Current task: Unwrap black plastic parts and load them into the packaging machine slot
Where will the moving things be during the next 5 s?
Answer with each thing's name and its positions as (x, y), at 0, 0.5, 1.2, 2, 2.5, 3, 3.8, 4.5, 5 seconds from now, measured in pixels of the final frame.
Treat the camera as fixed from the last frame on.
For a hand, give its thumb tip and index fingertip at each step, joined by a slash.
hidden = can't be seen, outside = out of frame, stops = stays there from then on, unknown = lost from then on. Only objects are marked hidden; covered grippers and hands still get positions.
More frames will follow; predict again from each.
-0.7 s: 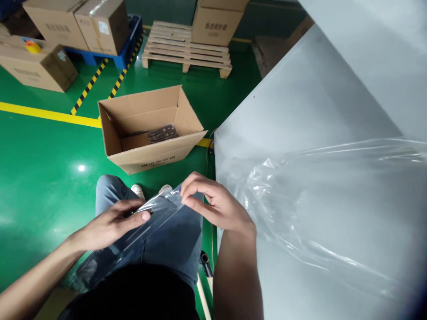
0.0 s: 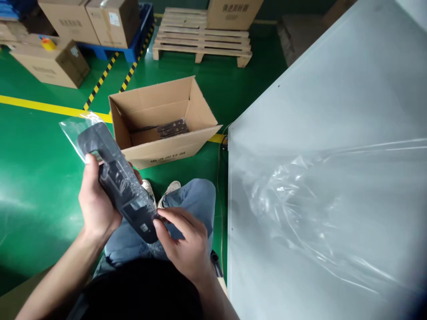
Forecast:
black plastic part in clear bag: (120, 182) (113, 186) (111, 186) (133, 192) (142, 187) (138, 187) (121, 190) (110, 236) (180, 226)
left hand: (87, 149)/(124, 158) (60, 156)/(99, 158) (50, 165)/(104, 162) (116, 165)/(146, 173) (141, 183)/(151, 184) (131, 178)/(148, 181) (120, 179)/(139, 184) (117, 209)/(137, 201) (174, 243)/(176, 216)
right hand: (159, 218)/(153, 210) (171, 223)/(169, 209) (160, 232)/(166, 207) (171, 223)/(167, 209) (158, 199)/(150, 198) (151, 210)/(145, 203) (152, 210)/(143, 214) unknown

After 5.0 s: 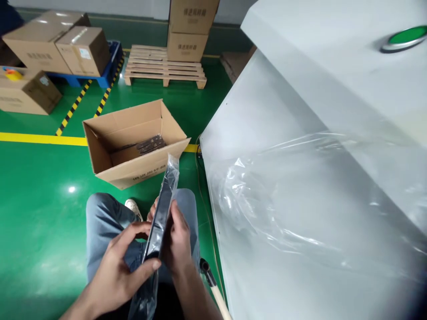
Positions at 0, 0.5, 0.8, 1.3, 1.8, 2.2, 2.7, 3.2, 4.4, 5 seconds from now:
black plastic part in clear bag: (156, 236) (161, 231) (159, 220) (153, 218) (157, 214) (158, 217) (163, 218) (164, 215) (160, 209) (159, 208)
left hand: (152, 254)/(153, 227) (152, 251)/(156, 231) (150, 248)/(151, 227) (145, 247)/(143, 228) (145, 243)/(139, 227) (139, 242)/(135, 230) (133, 240)/(132, 228) (144, 231)/(145, 223) (150, 218)/(149, 215) (146, 213)/(150, 213)
right hand: (176, 200)/(158, 204) (171, 215)/(159, 191) (169, 209)/(168, 183) (178, 193)/(178, 186) (187, 189)/(184, 187) (204, 181)/(193, 182) (215, 196)/(198, 191) unknown

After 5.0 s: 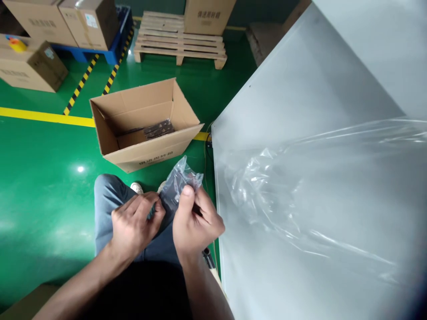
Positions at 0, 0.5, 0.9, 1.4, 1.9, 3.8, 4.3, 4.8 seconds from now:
black plastic part in clear bag: (170, 196) (173, 203) (172, 183) (178, 201) (172, 215) (173, 199) (174, 160) (178, 130)
left hand: (156, 199)/(160, 199) (152, 190)/(150, 188) (155, 192)/(158, 194) (140, 168)/(145, 179) (155, 154)/(154, 172) (153, 161)/(158, 173) (170, 149)/(161, 133) (158, 89)/(156, 106)
right hand: (185, 185)/(184, 177) (208, 179)/(191, 191) (178, 190)/(176, 183) (186, 189)/(176, 189) (180, 205)/(171, 199) (176, 187)/(170, 186) (169, 155)/(174, 149) (181, 130)/(170, 140)

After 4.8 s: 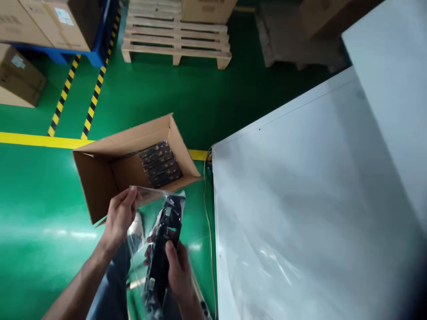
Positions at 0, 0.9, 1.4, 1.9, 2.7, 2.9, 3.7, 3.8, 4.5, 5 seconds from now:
black plastic part in clear bag: (162, 251) (298, 254) outside hidden hidden hidden hidden hidden hidden hidden
left hand: (137, 184)/(137, 198) (195, 230)/(182, 257) (294, 260)/(234, 258) unknown
right hand: (167, 239)/(156, 236) (311, 257)/(265, 230) unknown

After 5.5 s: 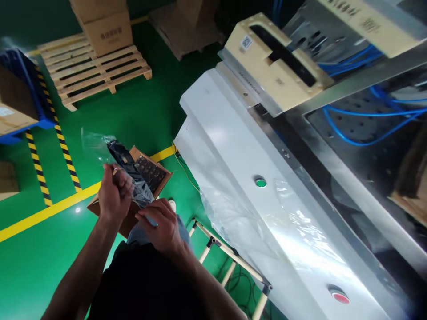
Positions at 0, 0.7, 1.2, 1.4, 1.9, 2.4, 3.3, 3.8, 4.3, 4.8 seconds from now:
black plastic part in clear bag: (128, 171) (144, 182) (138, 188) (134, 188) (149, 183) (191, 202) (186, 202) (186, 206) (174, 201) (167, 196)
left hand: (109, 158)/(117, 172) (122, 156)/(126, 172) (111, 161)/(120, 177) (107, 162)/(115, 181) (95, 223)/(131, 227) (139, 309)/(173, 289) (172, 254)/(171, 250) (147, 211)/(153, 224) (158, 210)/(157, 218) (148, 192)/(149, 205)
right hand: (138, 213)/(137, 209) (145, 237)/(138, 239) (149, 227)/(148, 213) (156, 220)/(147, 220) (169, 246)/(169, 245) (189, 272)/(190, 270) (196, 214)/(192, 197) (198, 201)/(192, 186) (174, 218)/(170, 200) (162, 213)/(160, 205)

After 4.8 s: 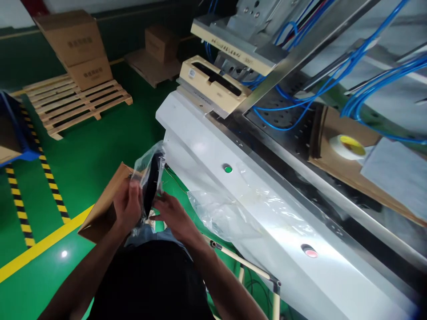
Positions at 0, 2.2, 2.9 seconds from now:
black plastic part in clear bag: (151, 185) (127, 190) (131, 196)
left hand: (134, 179)/(137, 194) (129, 200)/(127, 203) (132, 207)/(131, 212)
right hand: (149, 200)/(147, 196) (132, 184)/(134, 180) (135, 190)/(135, 192)

